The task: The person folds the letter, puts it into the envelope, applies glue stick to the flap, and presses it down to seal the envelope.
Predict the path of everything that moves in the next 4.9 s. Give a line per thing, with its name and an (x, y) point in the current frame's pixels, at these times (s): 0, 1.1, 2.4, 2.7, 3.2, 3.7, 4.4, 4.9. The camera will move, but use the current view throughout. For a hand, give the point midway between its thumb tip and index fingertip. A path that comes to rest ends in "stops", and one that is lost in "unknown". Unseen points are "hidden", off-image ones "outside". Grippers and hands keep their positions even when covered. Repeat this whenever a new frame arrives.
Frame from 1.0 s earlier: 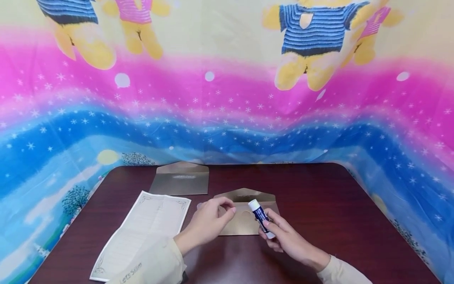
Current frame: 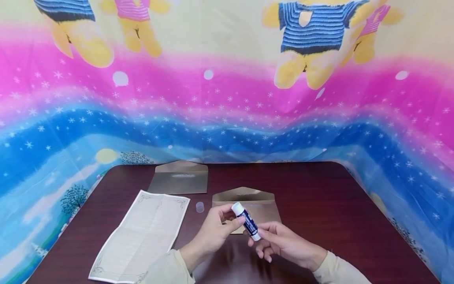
blue and white glue stick: (246, 221) (244, 218) (245, 217) (246, 218) (245, 216) (246, 217) (270, 201) (263, 198)
left hand: (249, 217) (247, 216) (245, 215) (246, 216) (246, 215) (248, 216) (234, 213) (225, 220)
right hand: (255, 234) (255, 230) (256, 226) (258, 224) (257, 229) (257, 227) (280, 200) (271, 197)

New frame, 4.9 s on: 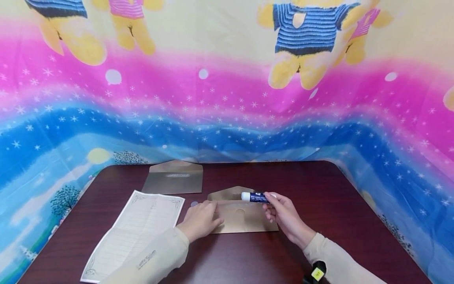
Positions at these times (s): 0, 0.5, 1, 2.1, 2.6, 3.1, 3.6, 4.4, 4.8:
blue and white glue stick: (258, 197) (253, 193) (242, 194) (229, 198) (236, 197) (252, 197) (255, 191) (232, 199) (244, 197)
right hand: (266, 196) (259, 192) (244, 192) (228, 201) (236, 199) (251, 200) (255, 193) (233, 201) (245, 198)

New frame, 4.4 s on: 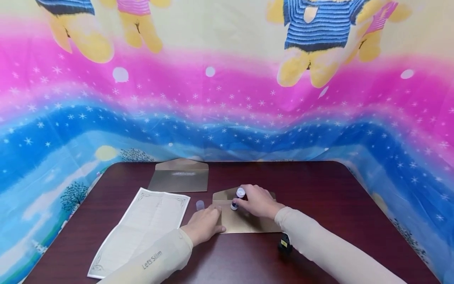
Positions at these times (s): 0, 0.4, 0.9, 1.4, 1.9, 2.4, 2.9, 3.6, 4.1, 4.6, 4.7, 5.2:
blue and white glue stick: (238, 199) (250, 197) (263, 196) (269, 186) (268, 184) (262, 189) (250, 197) (248, 209) (247, 212) stops
left hand: (224, 224) (224, 225) (224, 224) (224, 224) (224, 226) (229, 219) (250, 204) (250, 207) (251, 209) stops
right hand: (238, 201) (251, 198) (265, 196) (271, 187) (272, 184) (267, 191) (260, 201) (253, 228) (251, 230) (245, 228) (247, 231) (250, 232)

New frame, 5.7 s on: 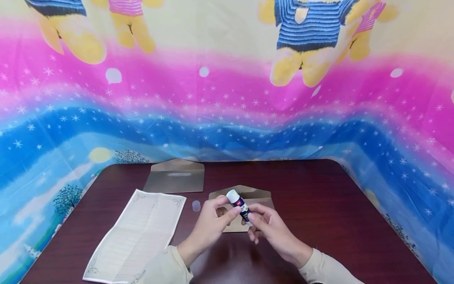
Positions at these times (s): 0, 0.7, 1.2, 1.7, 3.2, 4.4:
blue and white glue stick: (240, 207) (255, 200) (255, 201) (251, 205) (239, 221) (238, 230)
clear plastic glue cap: (196, 205) (197, 205) (198, 205) (212, 197) (222, 220) (226, 220)
left hand: (243, 207) (207, 198) (198, 207) (216, 200) (228, 221) (235, 223)
right hand: (246, 214) (264, 203) (264, 203) (260, 204) (246, 224) (237, 238)

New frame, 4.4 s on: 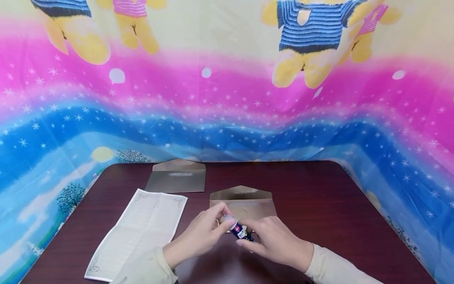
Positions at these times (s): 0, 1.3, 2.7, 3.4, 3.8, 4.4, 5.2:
blue and white glue stick: (239, 230) (293, 205) (312, 202) stops
clear plastic glue cap: (228, 220) (287, 193) (306, 192) stops
left hand: (236, 223) (238, 227) (240, 233) (234, 210) (229, 201) (226, 202) (228, 211)
right hand: (239, 238) (294, 207) (313, 205) (298, 192) (276, 195) (265, 200) (257, 213)

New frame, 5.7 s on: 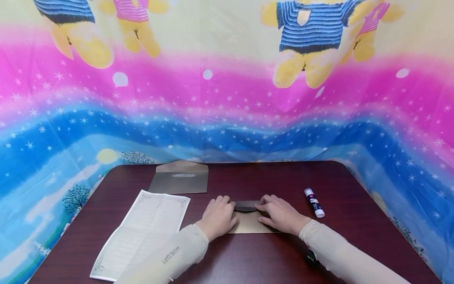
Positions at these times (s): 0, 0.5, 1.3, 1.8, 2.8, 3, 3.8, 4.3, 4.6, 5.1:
left hand: (237, 213) (252, 216) (248, 218) (239, 218) (230, 219) stops
right hand: (259, 214) (258, 214) (257, 214) (258, 214) (245, 215) (234, 218) (249, 221) (265, 218) stops

